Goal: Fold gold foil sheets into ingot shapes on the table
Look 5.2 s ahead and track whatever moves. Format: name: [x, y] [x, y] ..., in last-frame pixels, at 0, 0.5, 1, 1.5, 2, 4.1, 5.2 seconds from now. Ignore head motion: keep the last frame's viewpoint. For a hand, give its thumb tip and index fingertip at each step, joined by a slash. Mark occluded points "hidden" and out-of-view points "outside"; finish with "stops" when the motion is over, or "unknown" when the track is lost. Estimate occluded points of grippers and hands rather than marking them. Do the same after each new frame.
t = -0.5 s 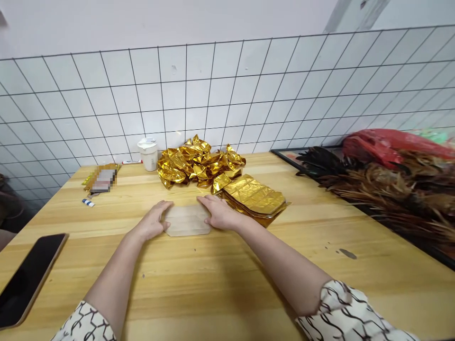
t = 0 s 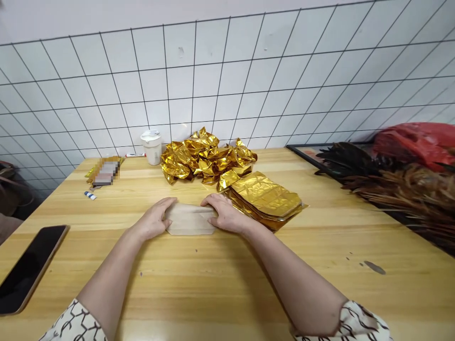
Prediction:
left hand: [167, 221]/[177, 200] [165, 220]/[178, 201] [165, 220]/[178, 220] [187, 237]/[191, 219] [200, 258]/[191, 218] [173, 229]/[179, 205] [189, 242]/[189, 216]
right hand: [210, 218]/[199, 208] [211, 218]/[196, 199] [212, 223]/[199, 222] [204, 232]/[195, 219] [198, 242]/[194, 219] [177, 260]/[175, 227] [190, 246]/[189, 219]

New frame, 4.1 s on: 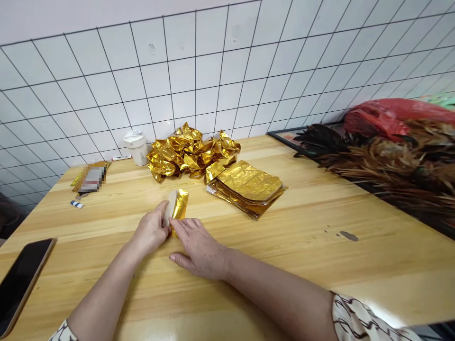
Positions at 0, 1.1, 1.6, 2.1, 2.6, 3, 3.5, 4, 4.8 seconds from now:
left hand: [165, 227]/[169, 203] [181, 237]/[180, 212] [186, 231]/[182, 208] [185, 230]/[177, 209] [183, 228]/[172, 209] [180, 227]/[173, 209] [182, 226]/[182, 208] [181, 228]/[177, 210] [168, 217]/[174, 216]
right hand: [170, 256]/[166, 224] [182, 240]/[180, 215] [175, 241]/[178, 206] [179, 237]/[182, 205] [187, 229]/[190, 203] [178, 229]/[181, 206] [179, 234]/[182, 209] [182, 232]/[185, 207] [177, 215]/[179, 209]

